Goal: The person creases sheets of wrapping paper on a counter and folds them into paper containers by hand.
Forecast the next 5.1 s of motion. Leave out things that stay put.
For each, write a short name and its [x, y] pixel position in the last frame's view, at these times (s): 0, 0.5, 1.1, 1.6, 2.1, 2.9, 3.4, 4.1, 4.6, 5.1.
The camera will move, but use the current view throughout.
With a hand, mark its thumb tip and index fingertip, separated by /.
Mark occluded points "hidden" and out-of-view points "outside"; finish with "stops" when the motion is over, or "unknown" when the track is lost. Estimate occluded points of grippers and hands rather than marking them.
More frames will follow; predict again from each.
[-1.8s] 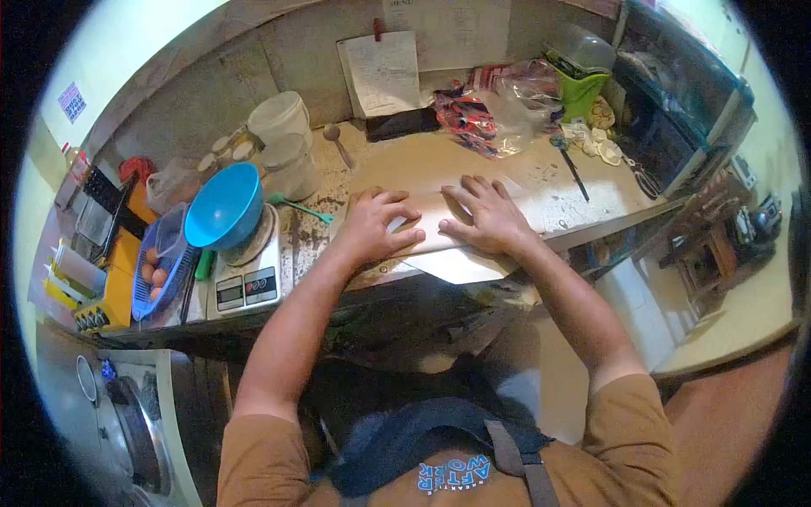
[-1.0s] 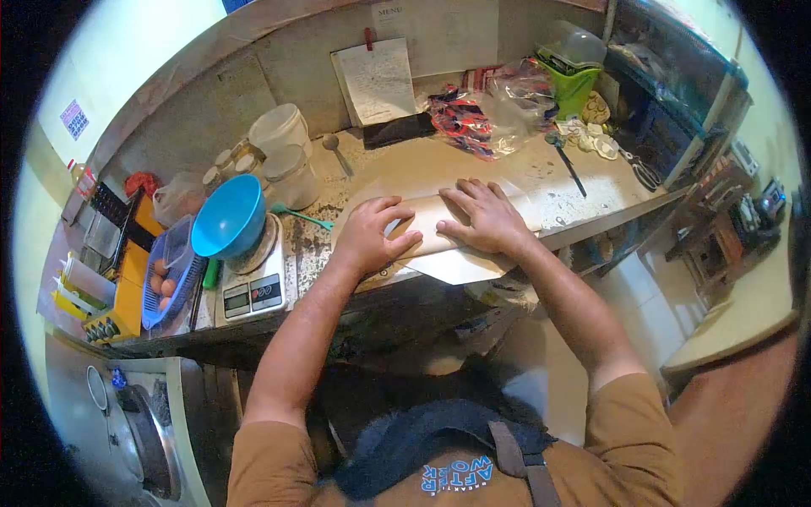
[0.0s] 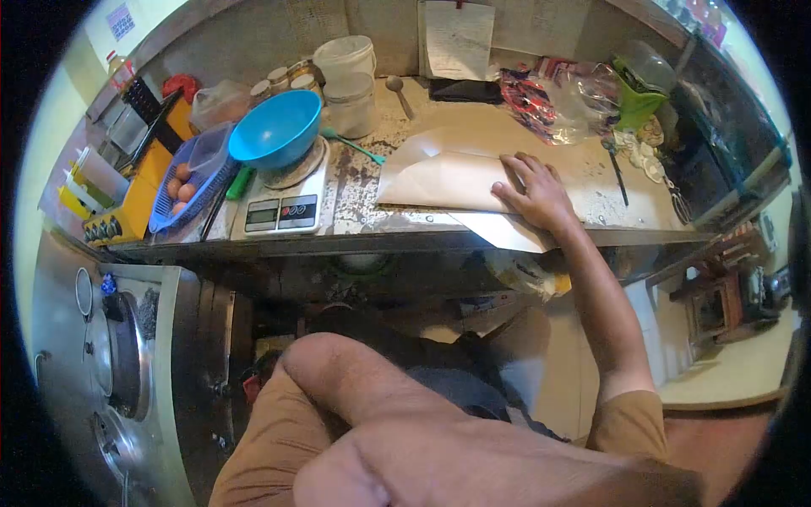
brown wrapping paper sheet: [459, 181] [458, 180] [486, 175] [479, 181] [480, 181] [501, 182] [507, 183] [494, 183] stops
right hand: [497, 188]/[509, 156] [497, 188]/[508, 157] [498, 189]/[510, 158] [497, 188]/[509, 157] [497, 188]/[510, 157] [602, 154]/[592, 162] [598, 157]/[591, 166] [578, 163]/[583, 143] stops

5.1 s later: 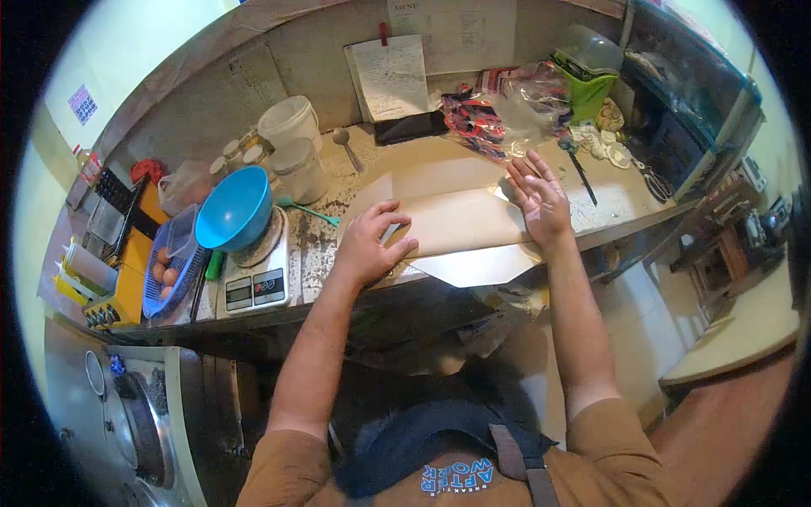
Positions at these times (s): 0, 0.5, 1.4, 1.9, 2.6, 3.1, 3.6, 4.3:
brown wrapping paper sheet: [446, 221] [447, 221] [436, 222] [431, 218] [442, 224] [445, 262] [421, 246] [424, 228]
left hand: [411, 243]/[402, 223] [412, 243]/[402, 222] [414, 245]/[405, 221] [433, 233]/[409, 195] [408, 216]/[402, 212] [388, 269]/[423, 237] [388, 296]/[398, 279] [377, 286]/[400, 270]
right hand: [530, 175]/[527, 155] [539, 169]/[540, 180] [465, 217]/[468, 179] [439, 225]/[451, 191] [451, 257]/[467, 232] [443, 362]/[437, 302] [494, 300]/[475, 265] [499, 270]/[486, 260]

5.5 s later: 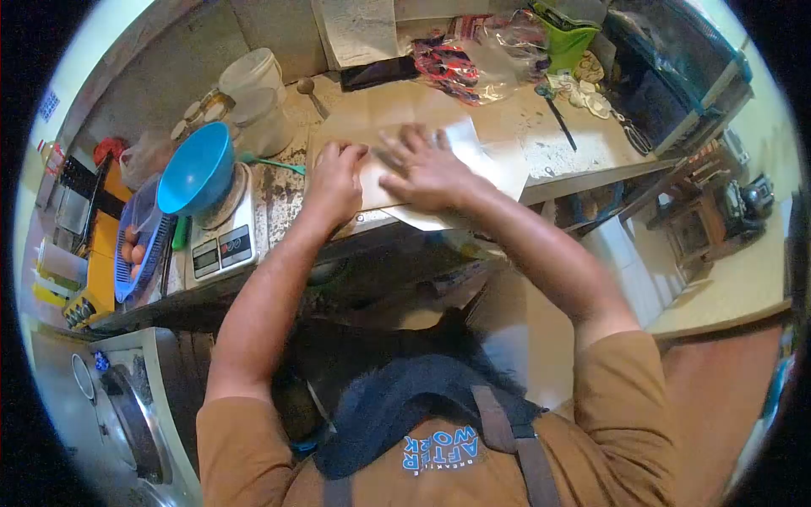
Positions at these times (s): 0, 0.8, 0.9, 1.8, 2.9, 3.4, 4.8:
brown wrapping paper sheet: [378, 175] [417, 175] [414, 180] [406, 151] [391, 434] [351, 410] [349, 370]
left hand: [358, 164]/[362, 150] [313, 164]/[309, 135] [306, 183]/[310, 143] [355, 170]/[346, 164] [391, 401]/[385, 392] [360, 363]/[352, 346] [323, 430]/[337, 410]
right hand: [383, 181]/[384, 136] [408, 291]/[393, 252] [431, 304]/[413, 246] [476, 161]/[485, 146] [394, 427]/[340, 396] [330, 349]/[305, 325] [373, 331]/[372, 271]

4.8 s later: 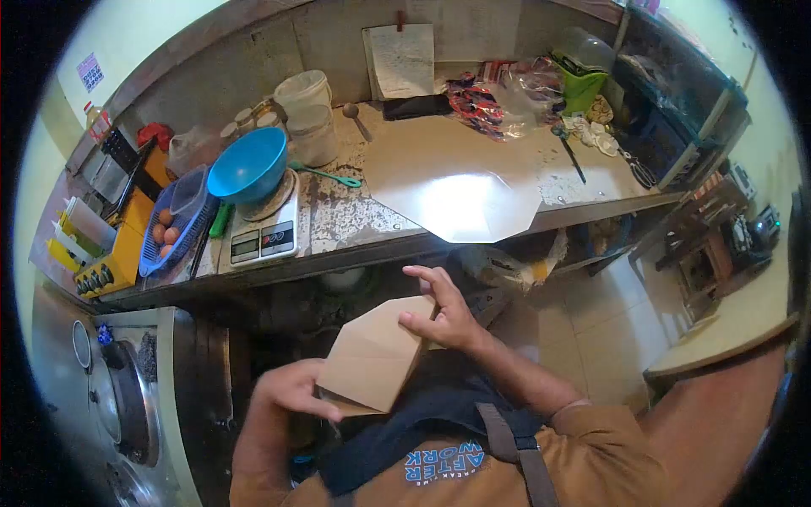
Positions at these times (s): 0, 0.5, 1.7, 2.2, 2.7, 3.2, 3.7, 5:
brown wrapping paper sheet: [376, 355] [414, 358] [365, 364] [345, 373] [359, 360] [367, 352] [368, 347] [356, 351]
left hand: [343, 410]/[359, 394] [390, 377]/[381, 356] [354, 372]/[341, 361] [322, 363]/[317, 354] [324, 367]/[332, 348] [331, 375]/[325, 361] [315, 354]/[304, 347] [345, 400]/[351, 380]
right hand: [402, 322]/[407, 269] [371, 367]/[336, 329] [366, 370]/[352, 359] [342, 372]/[322, 353] [338, 369]/[318, 342] [340, 381]/[321, 356] [341, 360]/[329, 344] [351, 403]/[321, 354]

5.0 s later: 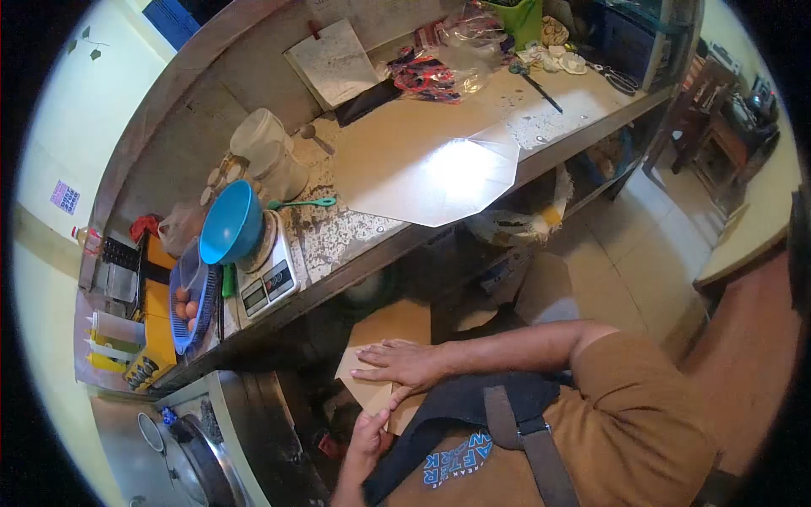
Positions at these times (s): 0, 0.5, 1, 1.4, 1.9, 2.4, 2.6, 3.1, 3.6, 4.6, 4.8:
brown wrapping paper sheet: [384, 360] [356, 367] [345, 378] [347, 383] [382, 375] [387, 385] [389, 384] [395, 362] [409, 333] [419, 373] [415, 372]
left hand: [385, 410]/[389, 388] [358, 402]/[357, 384] [371, 402]/[356, 382] [363, 399]/[365, 386] [397, 404]/[391, 379] [383, 376]/[386, 367] [381, 379]/[388, 366] [401, 370]/[405, 358] [422, 367]/[418, 367] [418, 367]/[410, 350] [401, 399]/[395, 368]
right hand: [394, 410]/[353, 372] [362, 399]/[332, 353] [360, 391]/[340, 359] [365, 394]/[331, 359] [390, 365]/[380, 343] [388, 374]/[381, 347] [392, 382]/[374, 352] [405, 383]/[387, 336] [419, 352]/[403, 312] [424, 322]/[432, 315] [428, 320]/[436, 318]

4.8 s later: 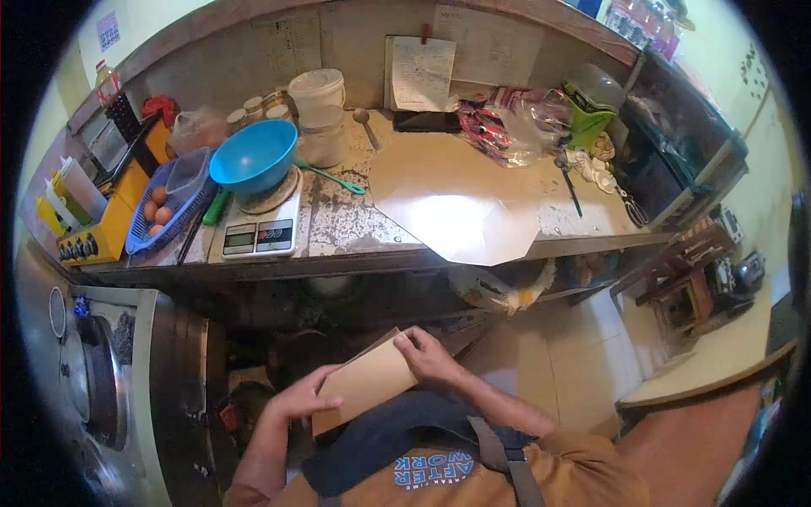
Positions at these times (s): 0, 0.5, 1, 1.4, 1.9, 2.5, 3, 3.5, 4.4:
brown wrapping paper sheet: [364, 382] [343, 381] [308, 376] [320, 368] [321, 361] [389, 371] [363, 399] [333, 391] [334, 375]
left hand: [345, 402]/[344, 371] [312, 433]/[311, 410] [313, 435]/[320, 412] [318, 417]/[310, 396] [321, 395]/[306, 374] [348, 389]/[342, 383] [360, 379]/[358, 363] [332, 367]/[328, 347] [320, 348]/[333, 353]
right hand: [395, 339]/[398, 340] [367, 328]/[366, 335] [355, 393]/[333, 374] [363, 371]/[371, 366] [362, 371]/[370, 359] [391, 366]/[385, 333] [340, 360]/[322, 340] [338, 357]/[329, 345] [346, 362]/[333, 347]

